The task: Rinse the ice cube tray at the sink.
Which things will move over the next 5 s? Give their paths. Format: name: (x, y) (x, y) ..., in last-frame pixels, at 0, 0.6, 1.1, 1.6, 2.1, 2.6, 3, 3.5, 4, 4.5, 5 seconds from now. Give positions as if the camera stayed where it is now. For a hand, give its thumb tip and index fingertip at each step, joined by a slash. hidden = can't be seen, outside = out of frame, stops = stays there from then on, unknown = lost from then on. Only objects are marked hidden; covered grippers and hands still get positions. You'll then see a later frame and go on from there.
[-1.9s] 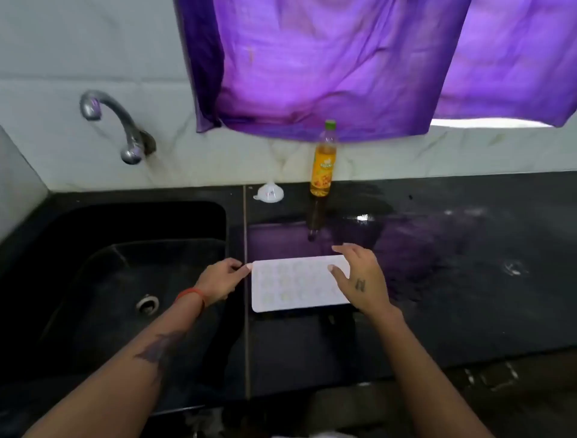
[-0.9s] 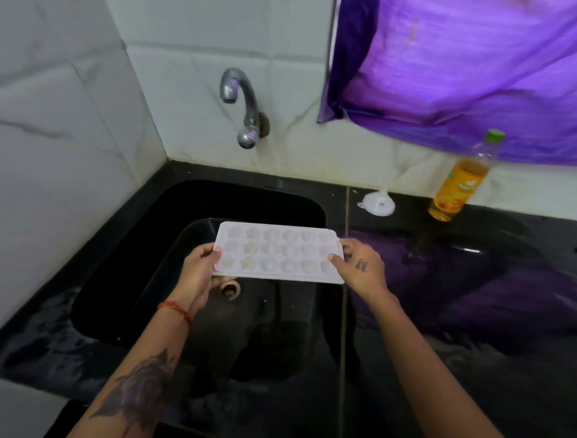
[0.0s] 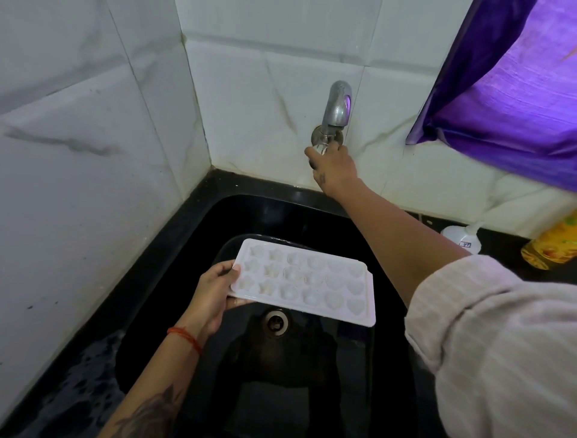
white ice cube tray: (303, 282) (301, 284) (329, 261) (307, 252) (334, 255) (272, 249) (314, 262) (336, 257) (288, 244) (355, 242) (285, 246)
left hand: (239, 266)/(246, 265) (237, 260)/(250, 260) (274, 251)/(287, 245) (259, 280)/(264, 275) (283, 245)/(285, 238) (211, 233)/(223, 247) (255, 253)/(261, 259) (276, 251)/(287, 229) (244, 274)/(246, 262) (300, 241)/(303, 224) (228, 242)/(233, 229)
right hand: (323, 170)/(311, 152) (372, 258)/(353, 283) (385, 283)/(388, 263) (346, 248)/(354, 217) (387, 291)/(381, 265) (319, 267)/(327, 237) (374, 264)/(369, 248) (406, 278)/(396, 257) (326, 222)/(333, 194) (407, 260)/(422, 240) (336, 260)/(345, 242)

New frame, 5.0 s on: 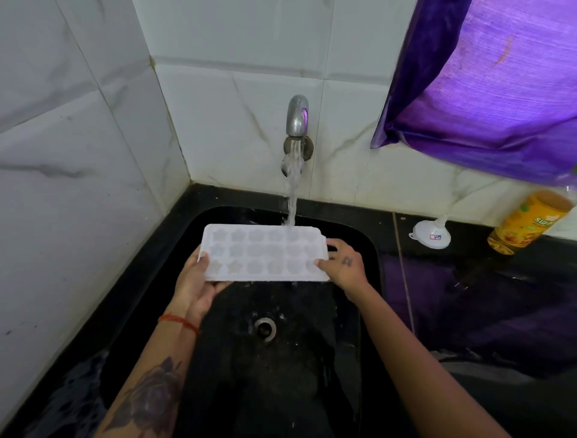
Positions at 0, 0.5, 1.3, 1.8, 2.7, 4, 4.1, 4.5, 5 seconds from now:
white ice cube tray: (264, 253) (264, 267) (279, 281) (298, 289) (319, 278) (410, 335) (458, 354) (541, 399) (548, 407)
left hand: (208, 253)/(213, 240) (206, 263)/(213, 251) (220, 281)/(228, 271) (253, 323)/(257, 308) (255, 314)/(248, 275) (341, 327)/(330, 306) (383, 340)/(370, 318) (468, 381)/(449, 358) (484, 305)/(466, 279)
right hand: (314, 262)/(322, 244) (275, 154)/(295, 167) (322, 287)/(329, 280) (331, 274)/(333, 257) (386, 288)/(383, 286) (476, 343)/(480, 333) (527, 364)/(528, 354) outside outside

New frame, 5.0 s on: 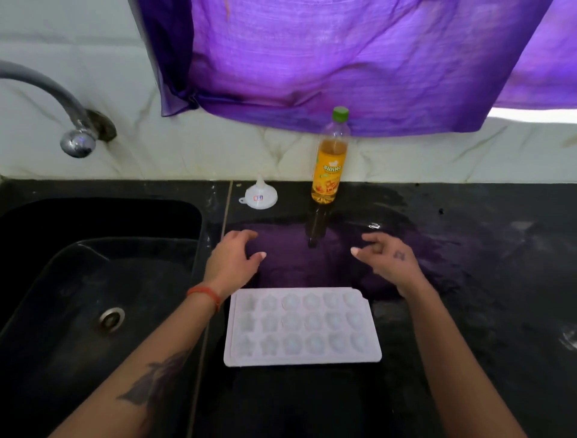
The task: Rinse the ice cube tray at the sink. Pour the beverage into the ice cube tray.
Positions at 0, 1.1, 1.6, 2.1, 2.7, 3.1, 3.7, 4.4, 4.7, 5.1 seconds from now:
plastic bottle of orange drink: (330, 163) (345, 217) (350, 234) (349, 235) (355, 235) (354, 234) stops
green bottle cap: (340, 114) (359, 165) (365, 188) (365, 181) (371, 184) (369, 182) (366, 182) (367, 182) (369, 182) (411, 193)
left hand: (263, 251)/(255, 230) (321, 232)/(313, 203) (368, 239)/(347, 191) (373, 224)/(352, 189) (369, 228)/(350, 190) (370, 229)/(349, 189) (371, 232)/(350, 190) (371, 233)/(350, 190) (371, 233)/(349, 190) (353, 248)/(325, 214)
right hand: (350, 248)/(360, 238) (326, 222)/(356, 196) (361, 175)/(385, 167) (357, 179)/(355, 172) (354, 191)/(346, 170) (353, 190)/(348, 171) (351, 186)/(358, 181) (352, 191)/(345, 168) (354, 192)/(344, 172) (393, 205)/(396, 182)

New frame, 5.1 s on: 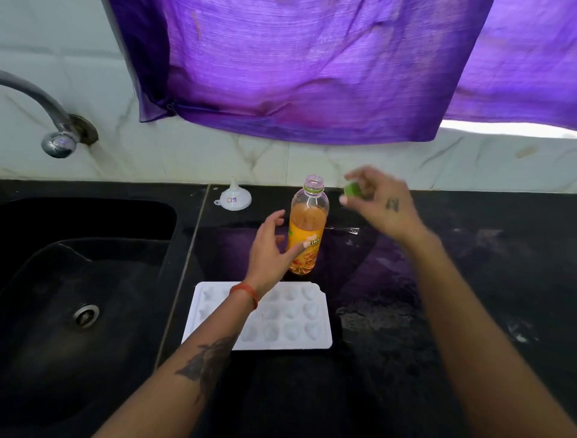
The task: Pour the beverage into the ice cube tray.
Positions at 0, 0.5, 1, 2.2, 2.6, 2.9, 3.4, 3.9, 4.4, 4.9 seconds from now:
plastic bottle of orange drink: (307, 228) (307, 229) (306, 224) (305, 227) (305, 227) (305, 227) (305, 227) (293, 226) (274, 237) (279, 238)
green bottle cap: (352, 190) (331, 280) stops
small white funnel: (234, 198) (234, 198) (234, 198) (243, 274) (238, 272) (218, 263) (213, 276) (209, 271) (207, 265) (207, 265)
left hand: (307, 242)/(285, 211) (289, 250)/(285, 228) (238, 195)/(261, 172) (218, 276)/(226, 278) (202, 276)/(210, 281) (185, 274)/(185, 277) (181, 286)/(179, 285) (176, 287)/(175, 284) (172, 278)/(172, 277) (173, 279)/(173, 277)
right hand: (339, 201)/(343, 180) (322, 268)/(325, 239) (282, 231)/(316, 194) (247, 268)/(249, 257) (256, 267)/(251, 268) (228, 258)/(228, 258) (295, 232)/(341, 217) (272, 231)/(297, 194) (259, 250)/(253, 215) (262, 252)/(250, 221)

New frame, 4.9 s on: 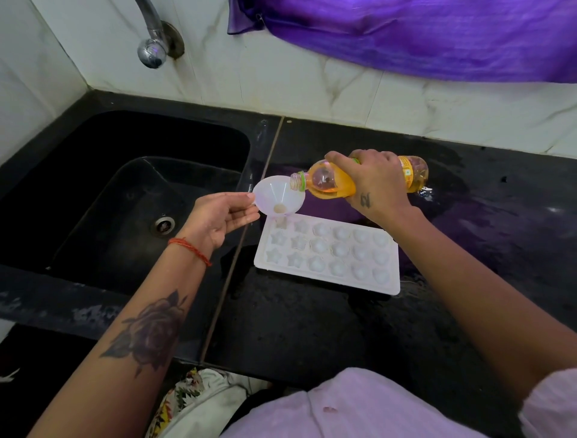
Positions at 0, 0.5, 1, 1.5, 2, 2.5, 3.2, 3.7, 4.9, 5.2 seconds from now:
plastic bottle of orange drink: (362, 177) (357, 181) (370, 187) (386, 193) (385, 194) (400, 197) (411, 202) (416, 204) (438, 213) (451, 214)
small white funnel: (279, 196) (278, 195) (295, 196) (301, 201) (301, 200) (316, 199) (321, 206) (327, 200) (345, 206) (357, 204)
left hand: (254, 199)/(253, 198) (252, 198)/(252, 196) (269, 198)/(268, 197) (278, 203)/(276, 201) (278, 204)/(277, 202) (291, 202)/(291, 200) (299, 207)/(299, 205) (302, 203)/(303, 201) (322, 207)/(322, 205) (334, 204)/(334, 203)
right hand: (340, 189)/(334, 154) (339, 191)/(331, 154) (351, 198)/(350, 156) (366, 203)/(358, 164) (366, 205)/(358, 165) (382, 209)/(378, 166) (390, 215)/(383, 175) (397, 216)/(396, 171) (414, 225)/(414, 177) (424, 223)/(429, 177)

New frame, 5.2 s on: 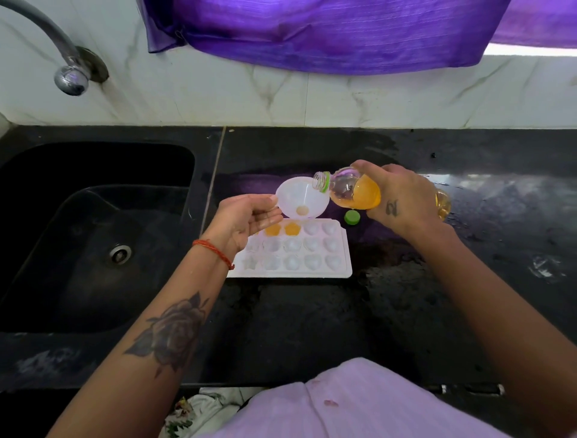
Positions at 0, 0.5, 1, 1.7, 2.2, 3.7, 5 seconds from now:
plastic bottle of orange drink: (381, 193) (400, 200) (394, 200) (419, 207) (417, 207) (291, 212) (309, 212)
small white funnel: (302, 199) (313, 204) (313, 202) (333, 208) (333, 209) (220, 224) (223, 224)
left hand: (277, 202)/(276, 201) (288, 207)/(288, 205) (288, 205)/(289, 203) (310, 209)/(309, 209) (309, 211)/(310, 209) (194, 236)/(193, 233) (197, 233)/(196, 231)
right hand: (361, 206)/(357, 163) (385, 206)/(370, 168) (379, 206)/(368, 168) (402, 213)/(390, 174) (399, 213)/(389, 173) (278, 228)/(263, 185) (294, 217)/(274, 182)

